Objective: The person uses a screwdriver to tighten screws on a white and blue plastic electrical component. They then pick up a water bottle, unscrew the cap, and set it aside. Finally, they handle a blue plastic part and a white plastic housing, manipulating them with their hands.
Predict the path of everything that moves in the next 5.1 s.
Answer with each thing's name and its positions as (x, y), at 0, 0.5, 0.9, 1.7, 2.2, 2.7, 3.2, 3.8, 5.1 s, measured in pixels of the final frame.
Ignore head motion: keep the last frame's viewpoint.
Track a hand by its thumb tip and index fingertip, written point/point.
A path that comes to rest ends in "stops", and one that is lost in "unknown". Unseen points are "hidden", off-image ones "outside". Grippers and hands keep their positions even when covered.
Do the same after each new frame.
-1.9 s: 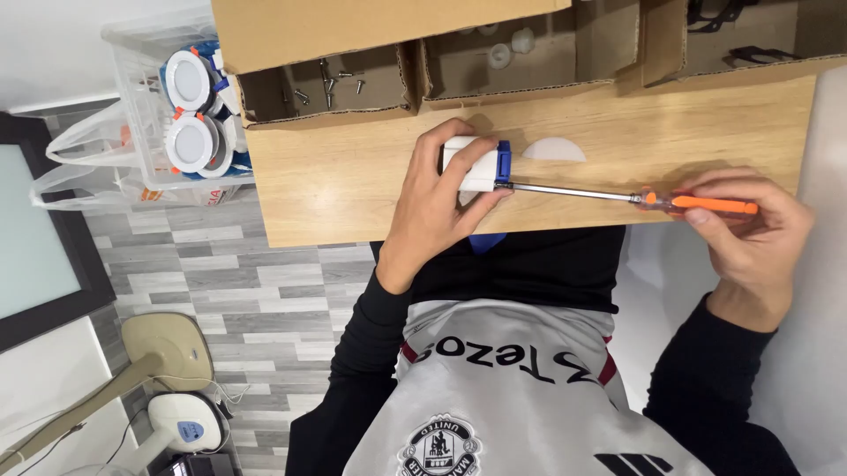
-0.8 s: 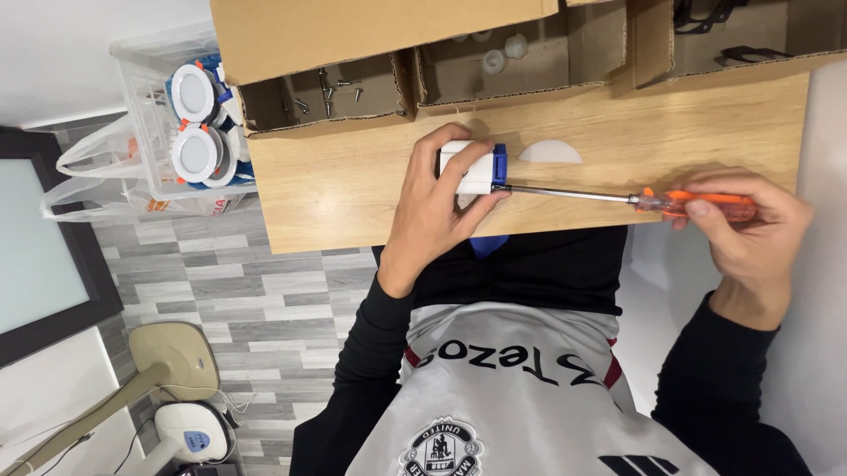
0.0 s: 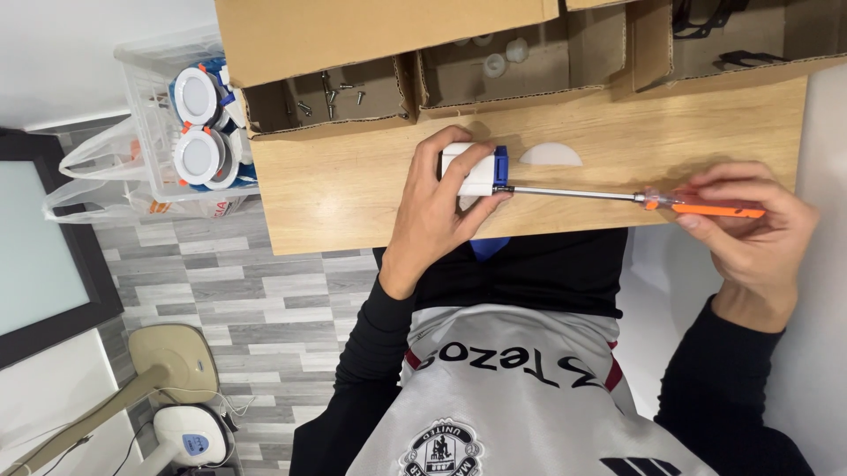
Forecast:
orange-handled screwdriver: (648, 200) (649, 204) (648, 203) (651, 203) (649, 202) (650, 205) (655, 202) (653, 208) (719, 181)
left hand: (510, 190)/(490, 143) (510, 190)/(491, 143) (510, 191)/(492, 143) (496, 192)/(488, 143) (494, 193)/(485, 144) (495, 190)/(483, 143) (504, 190)/(485, 144) (498, 191)/(486, 143) (446, 160)/(434, 156)
right hand: (676, 219)/(704, 192) (683, 216)/(705, 197) (688, 206)/(691, 190) (676, 222)/(702, 204) (679, 216)/(698, 201) (689, 213)/(701, 200) (683, 222)/(703, 216) (695, 223)/(704, 208) (777, 205)/(788, 186)

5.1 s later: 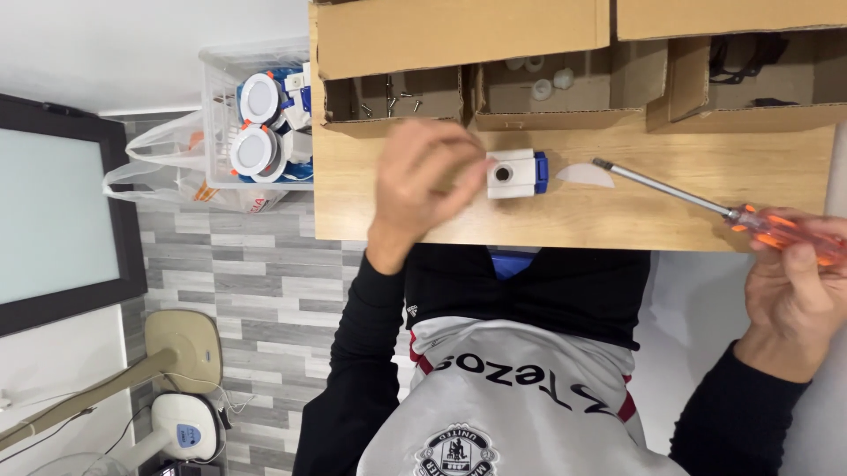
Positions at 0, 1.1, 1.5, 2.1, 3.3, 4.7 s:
orange-handled screwdriver: (741, 218) (680, 231) (667, 233) (664, 231) (665, 234) (660, 226)
white and blue plastic component: (516, 173) (512, 189) (511, 191) (511, 191) (512, 189) (510, 183)
left hand: (489, 160)/(479, 156) (530, 212)/(537, 175) (539, 221)/(538, 176) (537, 216)/(538, 175) (539, 214)/(538, 174) (541, 207)/(544, 171)
right hand: (797, 245)/(808, 228) (744, 239)/(756, 228) (738, 228)/(721, 232) (686, 252)/(716, 236) (698, 249)/(718, 236) (686, 242)/(707, 217)

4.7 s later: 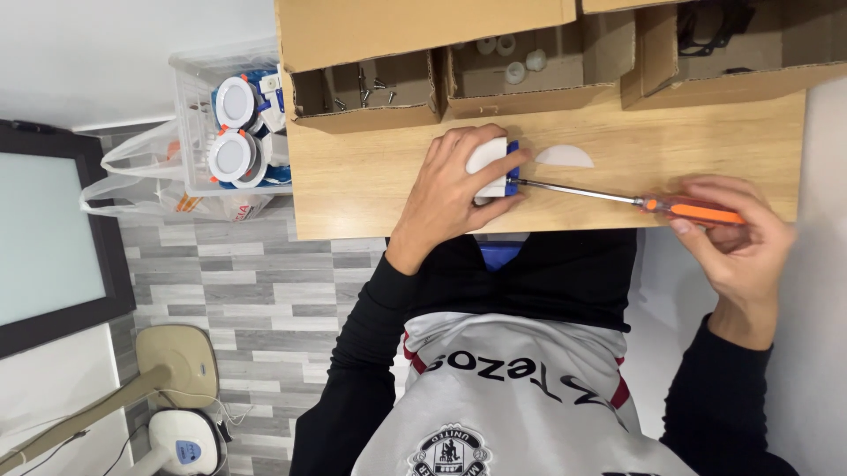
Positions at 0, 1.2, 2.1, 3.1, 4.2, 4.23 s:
orange-handled screwdriver: (646, 202) (649, 212) (645, 215) (646, 213) (681, 200) (681, 201)
white and blue plastic component: (492, 168) (496, 181) (493, 188) (490, 182) (479, 189) (479, 189)
small metal screw: (513, 181) (514, 189) (513, 196) (513, 189) (424, 105) (413, 98)
left hand: (526, 191)/(526, 153) (510, 199)/(527, 169) (505, 199)/(526, 176) (505, 201)/(522, 170) (418, 127)/(410, 118) (409, 118)/(400, 113)
right hand: (673, 217)/(691, 190) (671, 235)/(696, 221) (698, 212)/(680, 218) (681, 230)/(692, 218) (727, 226)/(740, 219) (730, 227)/(741, 219)

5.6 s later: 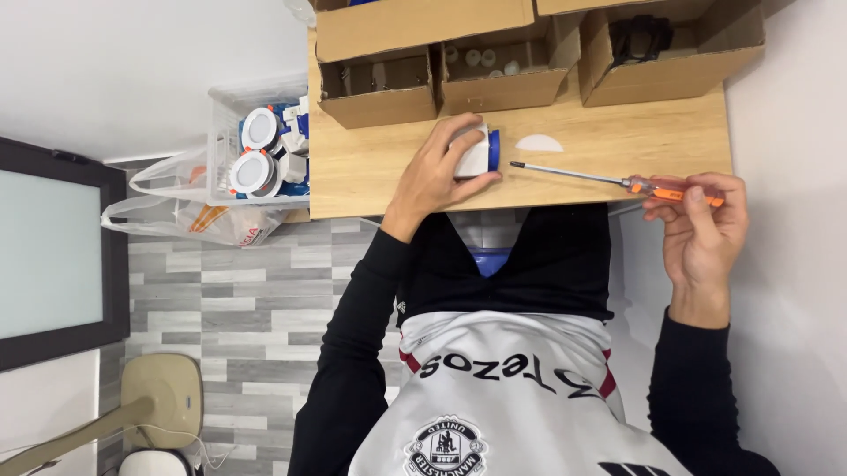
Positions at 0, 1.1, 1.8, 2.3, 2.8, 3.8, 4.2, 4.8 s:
orange-handled screwdriver: (631, 184) (634, 180) (624, 169) (619, 171) stops
white and blue plastic component: (474, 151) (481, 132) stops
left hand: (501, 174)/(481, 137) (493, 136)/(496, 127) (495, 143)/(502, 127) (498, 139)/(505, 122) stops
right hand: (691, 187)/(694, 186) (695, 163)/(703, 163) (681, 150)/(688, 151) (678, 150)/(674, 160) (650, 183)/(668, 165) (659, 152)/(646, 160) (642, 184)/(663, 158) (644, 185)/(662, 163)

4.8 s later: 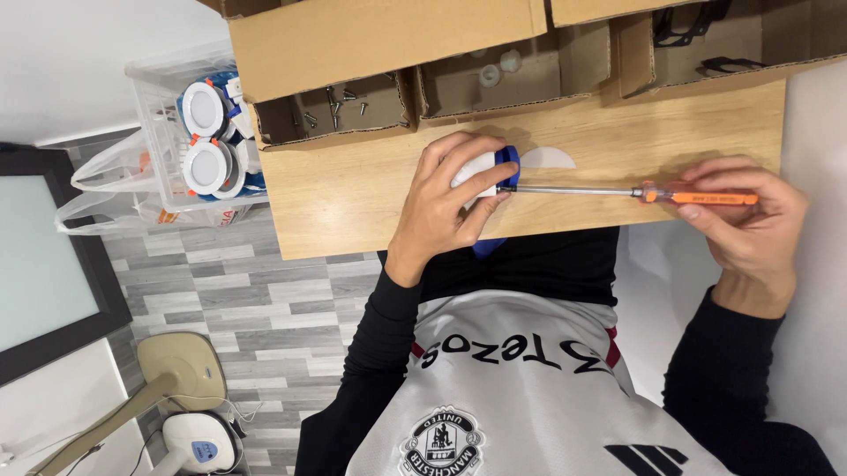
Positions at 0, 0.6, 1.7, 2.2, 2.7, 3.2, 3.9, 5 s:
orange-handled screwdriver: (643, 193) (645, 191) (643, 196) (643, 195) (642, 196) (643, 197) (660, 205) (711, 167)
white and blue plastic component: (486, 172) (486, 171) (484, 172) (480, 175) (480, 175) (480, 177) (478, 179) (470, 185)
small metal screw: (502, 189) (502, 188) (501, 190) (500, 192) (500, 191) (500, 192) (505, 190) (355, 112)
left hand: (508, 187)/(513, 168) (508, 187)/(515, 166) (507, 187)/(512, 168) (492, 190)/(510, 172) (494, 188)/(511, 174) (494, 188)/(510, 176) (501, 189)/(500, 185) (366, 121)/(344, 138)
right hand: (676, 209)/(702, 187) (676, 206)/(701, 181) (676, 214)/(704, 188) (684, 204)/(700, 187) (689, 207)/(698, 192) (699, 191)/(691, 180) (701, 229)/(722, 233) (792, 174)/(791, 161)

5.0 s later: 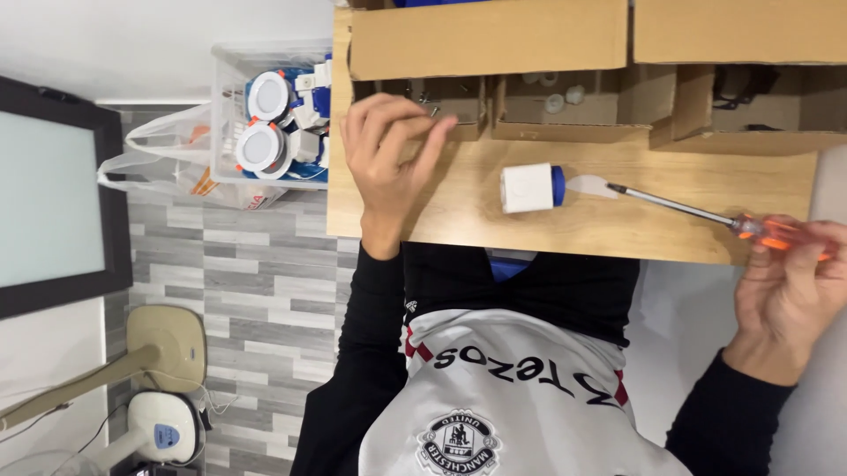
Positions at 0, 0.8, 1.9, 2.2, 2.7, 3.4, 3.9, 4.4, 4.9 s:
orange-handled screwdriver: (738, 225) (706, 234) (680, 229) (674, 232) (667, 238) stops
left hand: (454, 116)/(431, 127) (561, 214)/(554, 173) (551, 201)/(559, 185) (554, 202)/(558, 186) (554, 202)/(559, 186) (555, 202)/(559, 188) (555, 206)/(558, 191) stops
right hand: (814, 240)/(813, 231) (775, 242)/(791, 237) (749, 232)/(742, 228) (722, 243)/(733, 233) (733, 226)/(705, 233) (740, 224)/(710, 230) (699, 259)/(724, 234) (712, 258)/(736, 240) (713, 248)/(731, 236)

